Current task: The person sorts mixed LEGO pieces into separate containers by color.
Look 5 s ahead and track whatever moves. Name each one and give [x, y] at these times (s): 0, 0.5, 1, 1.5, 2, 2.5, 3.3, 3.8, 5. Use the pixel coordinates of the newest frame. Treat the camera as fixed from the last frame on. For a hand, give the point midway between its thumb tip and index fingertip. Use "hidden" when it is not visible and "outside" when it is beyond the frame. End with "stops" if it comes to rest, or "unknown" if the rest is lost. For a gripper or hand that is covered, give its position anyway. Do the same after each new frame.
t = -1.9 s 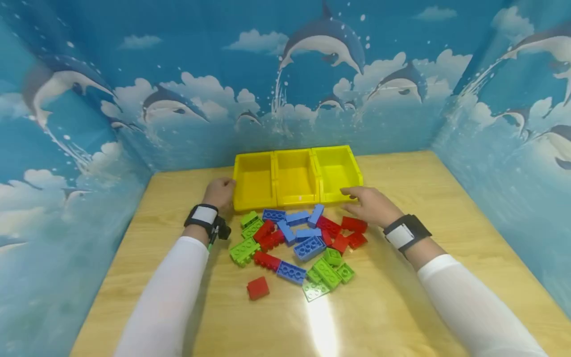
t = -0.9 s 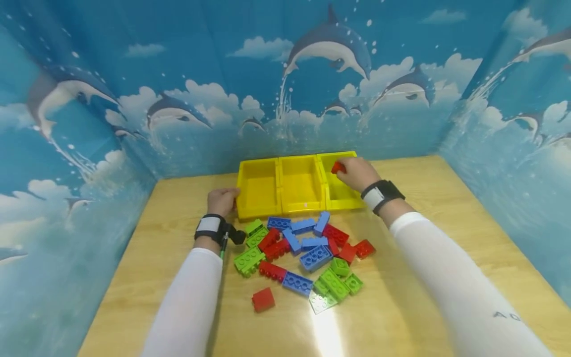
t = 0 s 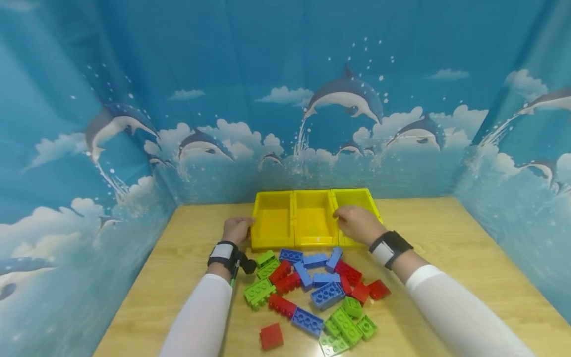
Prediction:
blue rectangular brick: [334, 259] [331, 260] [321, 212] [318, 216] [315, 219] stops
green brick: [265, 258] [265, 258] [265, 258] [265, 258] [265, 258] [264, 257] [272, 222] hidden [277, 229]
right hand: [334, 222] [330, 258] [320, 216] [299, 216] [296, 216] [261, 256] [268, 225] [264, 228] [334, 261]

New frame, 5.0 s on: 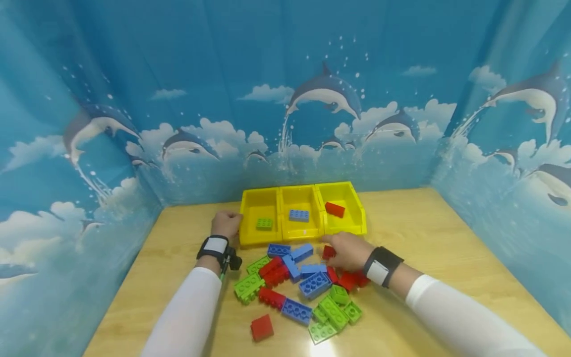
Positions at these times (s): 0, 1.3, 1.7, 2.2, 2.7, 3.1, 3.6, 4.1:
red rectangular brick: [329, 253] [329, 202] [335, 202] stops
blue rectangular brick: [302, 253] [302, 253] [302, 253] [301, 254] [297, 237] [293, 225] [290, 210] [297, 207]
right hand: [320, 253] [325, 198] [296, 233] [291, 254] [292, 215] [288, 210] [288, 207] [344, 267]

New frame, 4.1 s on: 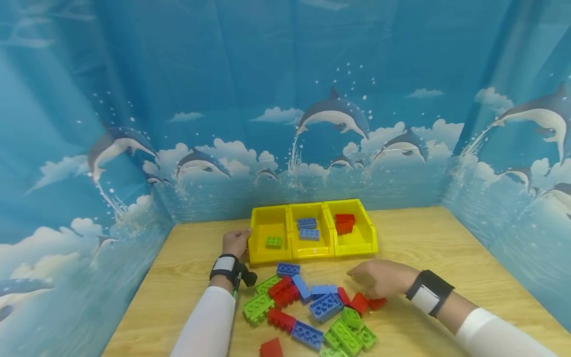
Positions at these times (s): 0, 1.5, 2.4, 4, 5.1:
red brick: [377, 302] [342, 232] [347, 239] stops
right hand: [355, 285] [333, 221] [362, 217] stops

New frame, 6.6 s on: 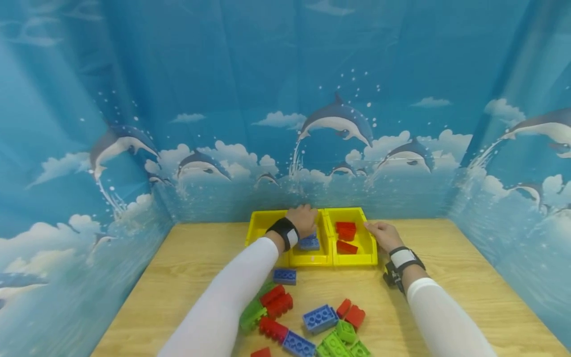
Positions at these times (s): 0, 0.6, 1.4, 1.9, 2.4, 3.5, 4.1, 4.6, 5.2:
large blue brick: [320, 318] [320, 318] [331, 319] [320, 301] [316, 238] [311, 227] [304, 227] stops
long red brick: [273, 295] [273, 295] [273, 295] [273, 295] [273, 295] [273, 295] [284, 300] [298, 300] [351, 235]
left hand: [315, 222] [317, 231] [339, 329] [323, 306] [318, 240] [313, 244] [285, 308] [297, 308] [356, 245]

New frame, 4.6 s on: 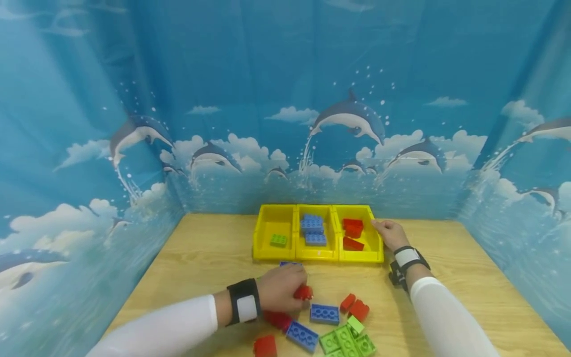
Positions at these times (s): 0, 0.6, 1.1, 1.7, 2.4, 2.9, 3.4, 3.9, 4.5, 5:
long red brick: [304, 293] [359, 232] [350, 222] [364, 235] [359, 239] stops
small red brick: [348, 302] [348, 302] [348, 302] [348, 302] [348, 302] [348, 302] [346, 302] [346, 297] [356, 229] [359, 228]
left hand: [303, 300] [363, 242] [368, 237] [371, 234] [257, 221] stops

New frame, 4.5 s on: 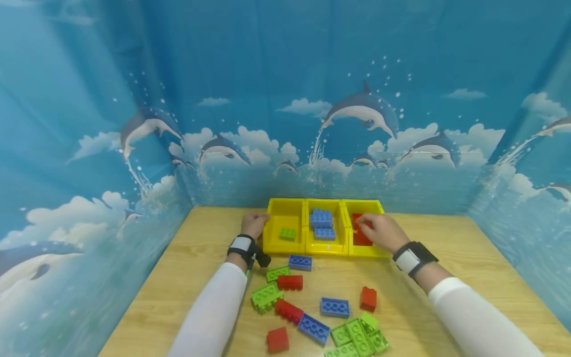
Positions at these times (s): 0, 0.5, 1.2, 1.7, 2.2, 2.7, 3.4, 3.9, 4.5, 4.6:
red square brick: [368, 298] [368, 298] [368, 298] [371, 285] [363, 224] [365, 225] stops
blue eight-stud brick: [335, 307] [335, 307] [335, 307] [335, 307] [335, 307] [335, 307] [335, 307] [328, 289] [319, 213] [318, 213]
right hand: [357, 226] [359, 218] [353, 285] [365, 290] [361, 228] [353, 217] [319, 290] [320, 291] [318, 214] [317, 211]

